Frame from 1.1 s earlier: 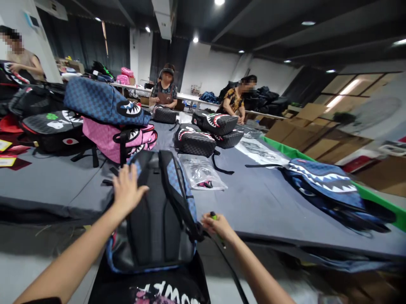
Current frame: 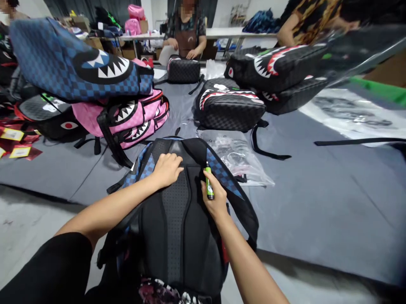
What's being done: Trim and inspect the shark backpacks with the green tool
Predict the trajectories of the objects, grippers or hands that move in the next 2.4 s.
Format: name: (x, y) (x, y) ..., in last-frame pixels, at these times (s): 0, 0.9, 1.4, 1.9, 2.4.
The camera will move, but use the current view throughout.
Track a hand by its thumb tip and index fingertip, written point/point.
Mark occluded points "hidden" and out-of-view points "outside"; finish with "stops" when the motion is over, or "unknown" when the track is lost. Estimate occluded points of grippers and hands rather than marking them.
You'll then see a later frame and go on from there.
blue checkered shark backpack: (181, 215) (174, 212) hidden outside (172, 205)
green pen-shaped trimming tool: (209, 183) (280, 275) (217, 211) (154, 148) (162, 169)
left hand: (182, 166)/(180, 161) (180, 173)/(159, 169) unknown
right hand: (203, 183)/(201, 171) (272, 259)/(266, 244) unknown

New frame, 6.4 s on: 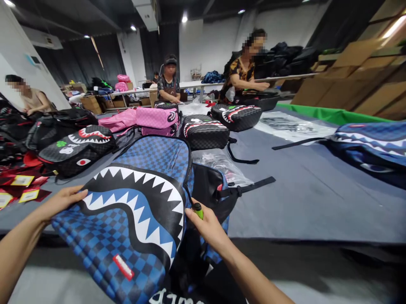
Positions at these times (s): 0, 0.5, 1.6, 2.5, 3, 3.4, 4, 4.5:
blue checkered shark backpack: (206, 211) (206, 211) (187, 206) (193, 214) (191, 201) (190, 195) (188, 198) (184, 199)
blue checkered shark backpack: (130, 211) (98, 161) (120, 163) stops
green pen-shaped trimming tool: (197, 209) (154, 170) (184, 250) (215, 252) (239, 239) (241, 211) (213, 212) (209, 208)
left hand: (93, 192)/(97, 191) (44, 125)/(44, 128) (216, 198)/(214, 193) (214, 203)/(203, 197) (216, 197)/(208, 193) (215, 197)/(208, 198) (207, 198)/(207, 196) (205, 197)/(206, 197)
right hand: (185, 209)/(179, 201) (141, 175)/(143, 166) (183, 253)/(174, 245) (206, 255)/(201, 241) (225, 231)/(228, 218) (228, 202)/(228, 204) (214, 202)/(210, 204) (210, 201)/(211, 206)

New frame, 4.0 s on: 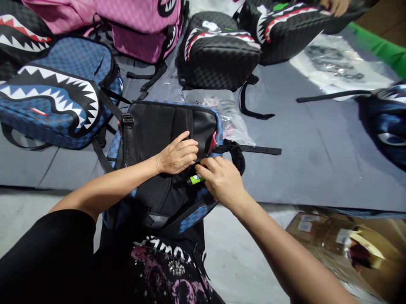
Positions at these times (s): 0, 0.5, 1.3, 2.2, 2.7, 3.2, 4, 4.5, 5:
blue checkered shark backpack: (165, 165) (159, 166) (166, 172) (167, 158) (168, 154) (169, 153) (168, 154) (163, 179) (172, 256)
green pen-shaped trimming tool: (196, 179) (192, 172) (214, 129) (223, 182) (222, 181) (223, 181) (222, 180) (188, 222) (276, 209)
left hand: (193, 164)/(194, 160) (190, 161)/(192, 160) (181, 149)/(186, 142) (204, 163)/(195, 161) (204, 163)/(195, 161) (204, 163)/(195, 161) (203, 163)/(196, 161) (209, 162)/(192, 154) (164, 172)/(150, 160)
right hand: (201, 168)/(195, 168) (196, 165)/(196, 169) (204, 114)/(207, 111) (202, 169)/(203, 176) (202, 169)/(202, 174) (202, 168)/(202, 175) (200, 168)/(201, 175) (174, 210)/(176, 194) (263, 191)/(262, 185)

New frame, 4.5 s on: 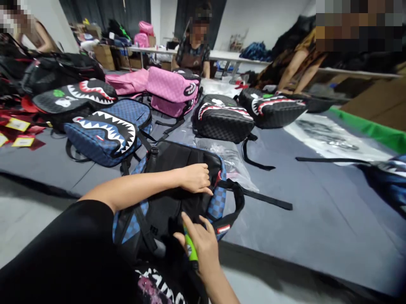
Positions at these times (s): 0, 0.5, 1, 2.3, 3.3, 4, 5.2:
blue checkered shark backpack: (174, 198) (181, 245) (177, 233) (185, 208) (182, 202) (180, 200) (177, 197)
green pen-shaped trimming tool: (190, 245) (269, 243) (192, 217) (205, 192) (198, 188) (199, 189) (192, 188)
left hand: (212, 195)/(199, 186) (177, 191)/(168, 181) (166, 186)/(174, 176) (188, 175)/(209, 161) (187, 172)/(204, 157) stops
right hand: (179, 230)/(182, 217) (256, 224)/(255, 219) (180, 197)/(176, 186) (195, 190)/(195, 185) (192, 188)/(182, 183) (193, 190)/(184, 186) (185, 185)/(183, 184)

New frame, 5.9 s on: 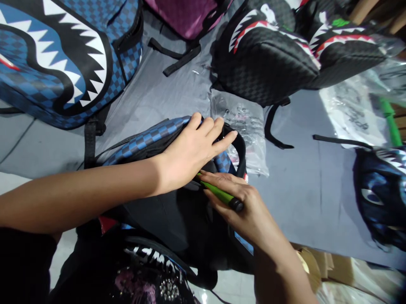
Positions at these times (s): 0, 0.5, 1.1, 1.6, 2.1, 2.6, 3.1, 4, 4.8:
blue checkered shark backpack: (181, 198) (182, 195) (181, 195) (179, 194) (179, 197) (178, 199) (190, 219) (186, 237) (182, 231)
green pen-shaped trimming tool: (221, 193) (222, 192) (218, 191) (216, 191) (216, 190) (220, 193) (220, 196) (172, 212) (153, 200)
left hand: (204, 155)/(238, 133) (205, 157)/(237, 133) (204, 158)/(238, 133) (204, 158)/(239, 133) (203, 153)/(237, 133) (205, 151)/(235, 131) (178, 164)/(230, 118) (122, 171)/(171, 128) (121, 164)/(135, 105)
right hand: (209, 189)/(197, 178) (207, 188)/(195, 177) (207, 188)/(195, 179) (206, 187)/(197, 178) (203, 184)/(197, 177) (206, 185)/(199, 180) (204, 190)/(197, 180) (157, 213)/(151, 200) (139, 203)/(135, 189)

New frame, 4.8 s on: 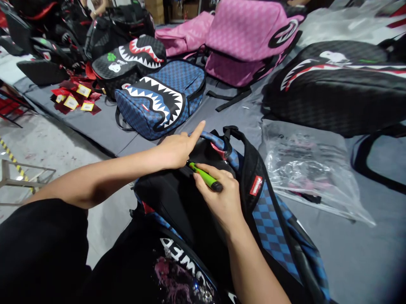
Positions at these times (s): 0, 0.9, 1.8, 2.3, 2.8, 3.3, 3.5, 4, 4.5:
blue checkered shark backpack: (225, 215) (213, 203) (212, 200) (213, 200) (212, 199) (209, 198) (209, 197) (202, 195) (203, 197)
green pen-shaped trimming tool: (206, 177) (209, 174) (208, 172) (209, 172) (207, 171) (207, 171) (206, 171) (216, 168) (285, 191)
left hand: (186, 155)/(203, 123) (187, 153)/(203, 122) (189, 154)/(204, 123) (188, 153)/(204, 123) (188, 152)/(204, 123) (188, 151)/(203, 123) (187, 151)/(203, 123) (192, 149)/(202, 121) (190, 149)/(201, 122)
right hand: (197, 175)/(194, 167) (200, 172)/(198, 164) (198, 171)/(195, 162) (198, 168)/(197, 163) (197, 167)/(196, 161) (198, 168)/(196, 161) (198, 167)/(196, 162) (208, 163)/(203, 162) (308, 199)/(311, 194)

